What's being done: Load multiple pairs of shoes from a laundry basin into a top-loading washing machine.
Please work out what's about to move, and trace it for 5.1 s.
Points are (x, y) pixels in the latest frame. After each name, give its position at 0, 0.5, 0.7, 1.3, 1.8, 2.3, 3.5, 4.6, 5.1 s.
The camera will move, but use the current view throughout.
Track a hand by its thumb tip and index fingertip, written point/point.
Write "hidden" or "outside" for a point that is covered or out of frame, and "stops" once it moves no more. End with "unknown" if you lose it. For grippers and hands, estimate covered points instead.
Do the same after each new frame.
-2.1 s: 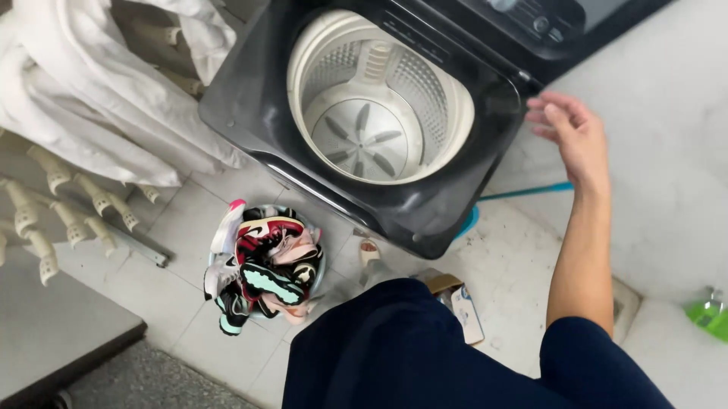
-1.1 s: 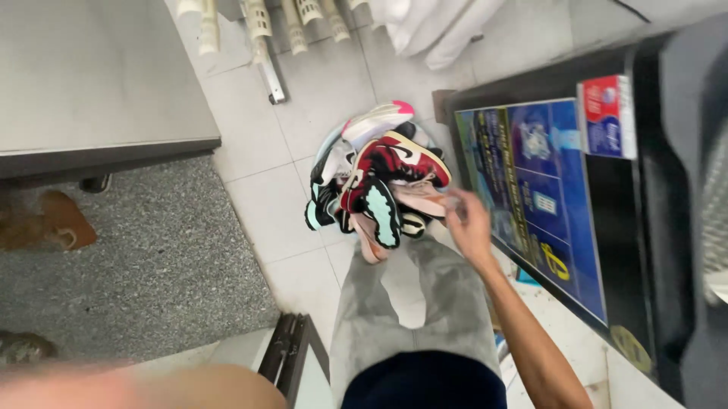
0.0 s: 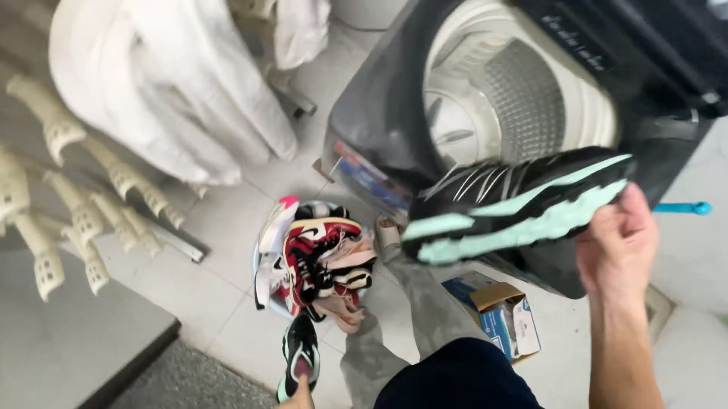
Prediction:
black and mint sneaker: (518, 207) (497, 112) (487, 115) (485, 125) (486, 97) (501, 95) (516, 104) (510, 122) (510, 122)
black and mint sneaker: (299, 354) (445, 193) (564, 63) (463, 84) (460, 103) (455, 104) (498, 77) (488, 96) (494, 97)
right hand: (584, 205)/(591, 176) (523, 100)/(538, 89) (510, 106)/(521, 107) (504, 115)/(501, 118) (515, 91)/(517, 95) (520, 95)/(524, 94) (539, 114)/(533, 96) (508, 119)/(499, 80) (512, 119)/(504, 80)

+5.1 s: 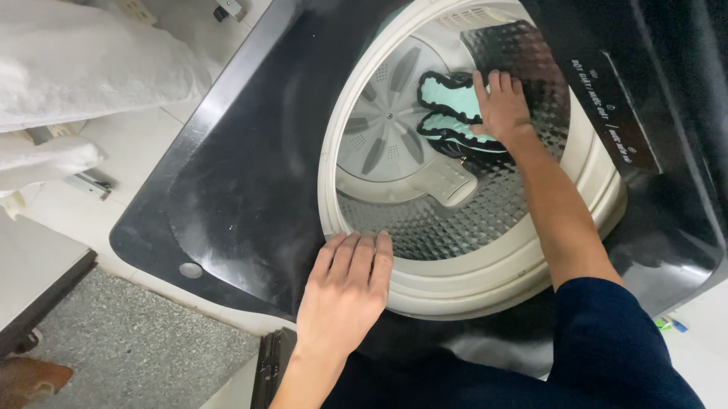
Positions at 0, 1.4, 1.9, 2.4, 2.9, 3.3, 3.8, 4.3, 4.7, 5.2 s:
red, white and black high-top sneaker: hidden (226, 219) (174, 342) outside (534, 240) (460, 208) (435, 74) (434, 73) (457, 61) (457, 61)
red, white and black high-top sneaker: hidden (178, 276) (162, 394) outside outside (500, 380) (439, 265) (425, 242) (486, 207) (429, 102)
pale pink sneaker: hidden (264, 241) (246, 357) outside (451, 359) (430, 258) (412, 170) stops
left hand: (376, 269)/(379, 234) (211, 285)/(198, 273) (196, 397)/(187, 388) outside outside (380, 387)/(359, 342) (402, 321)/(373, 300) (402, 294)/(372, 272) (419, 187)/(394, 182) (421, 246)/(404, 219)
right hand: (472, 133)/(477, 73) (263, 223)/(274, 198) (240, 326)/(249, 315) outside (594, 256)/(631, 243) (448, 212)/(462, 193) (467, 83)/(462, 76) (472, 97)/(487, 59) (436, 280)/(458, 175) (444, 107)/(454, 99)

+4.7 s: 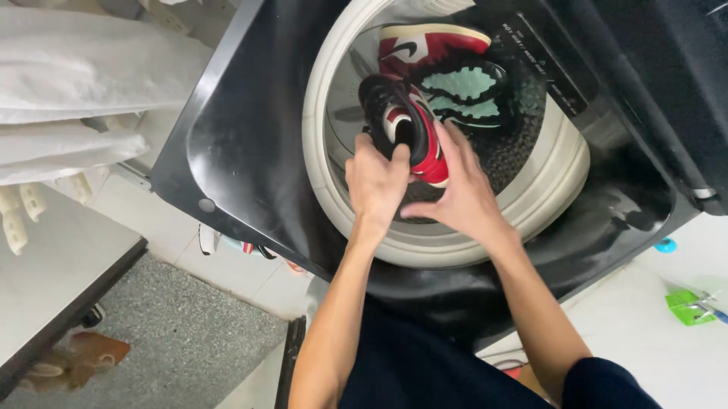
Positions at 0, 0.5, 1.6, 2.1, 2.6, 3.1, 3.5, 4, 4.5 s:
red, white and black high-top sneaker: (406, 127) (404, 74) (390, 50) stops
pale pink sneaker: (400, 137) (400, 137) (400, 137) (390, 155) (350, 93) (347, 113) (344, 128) (344, 99) hidden
left hand: (398, 145)/(380, 144) (395, 189)/(382, 168) (361, 229)/(358, 217) (361, 228)/(358, 216) (368, 223)/(366, 211) (367, 225)/(365, 213) (365, 225)/(362, 213) (361, 229)/(357, 219) (243, 249)/(243, 248)
right hand: (413, 221)/(425, 130) (431, 83)/(443, 77) (409, 63)/(421, 61) (394, 155)/(403, 166) (345, 89)/(344, 85) (336, 105)/(325, 90) (344, 122)/(344, 111) (356, 108)/(351, 79) (499, 265)/(496, 255)

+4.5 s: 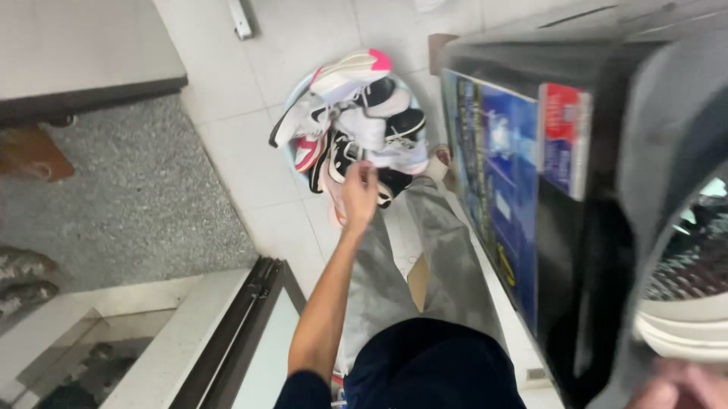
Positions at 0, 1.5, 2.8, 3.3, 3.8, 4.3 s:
white sneaker with black swoosh: (298, 119) outside (609, 149) stops
white sneaker with hot pink tip: (350, 73) (350, 73) (350, 73) (352, 61) (329, 100) outside
left hand: (372, 171)/(368, 169) outside (512, 148)/(511, 131) (361, 94)/(356, 70) (349, 120)/(311, 71) outside
right hand: (646, 365)/(649, 354) outside (629, 159)/(634, 150) unknown

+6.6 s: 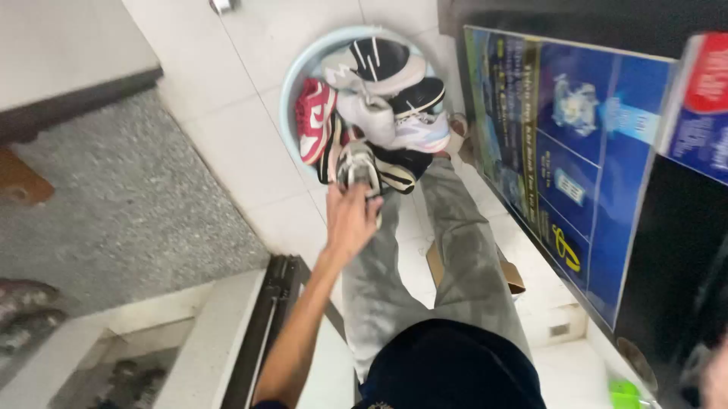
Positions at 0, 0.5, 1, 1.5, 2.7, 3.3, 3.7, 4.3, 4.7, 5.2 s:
black and white star sneaker: (358, 173) outside outside (620, 175) (726, 166) (686, 172) outside (630, 183) (675, 168) (707, 197)
left hand: (379, 200)/(368, 192) outside outside outside outside outside outside outside outside outside
right hand: (678, 302)/(713, 293) outside outside (632, 177)/(642, 156) (649, 196)/(657, 150) (624, 218)/(628, 171) outside (677, 184)/(663, 199) (676, 138)/(682, 131) (695, 180)/outside

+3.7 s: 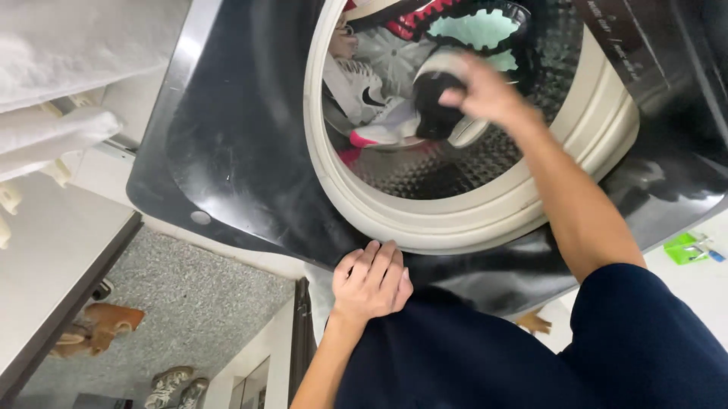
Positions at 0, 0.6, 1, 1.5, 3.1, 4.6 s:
black and white star sneaker: (441, 100) (438, 114) (407, 115) (444, 122) hidden (436, 149)
pale pink sneaker: hidden hidden hidden hidden (255, 273) outside
black sneaker with cream sole: (297, 196) (297, 196) (297, 196) (297, 196) (297, 196) (494, 264)
left hand: (404, 269)/(397, 251) (404, 275)/(399, 256) (405, 274)/(400, 255) (404, 272)/(399, 253) (281, 264)/(278, 264) (213, 375)/(162, 384)
right hand: (444, 98)/(455, 56) (476, 91)/(492, 99) (404, 87)/(417, 69) (443, 106)/(487, 91) unknown

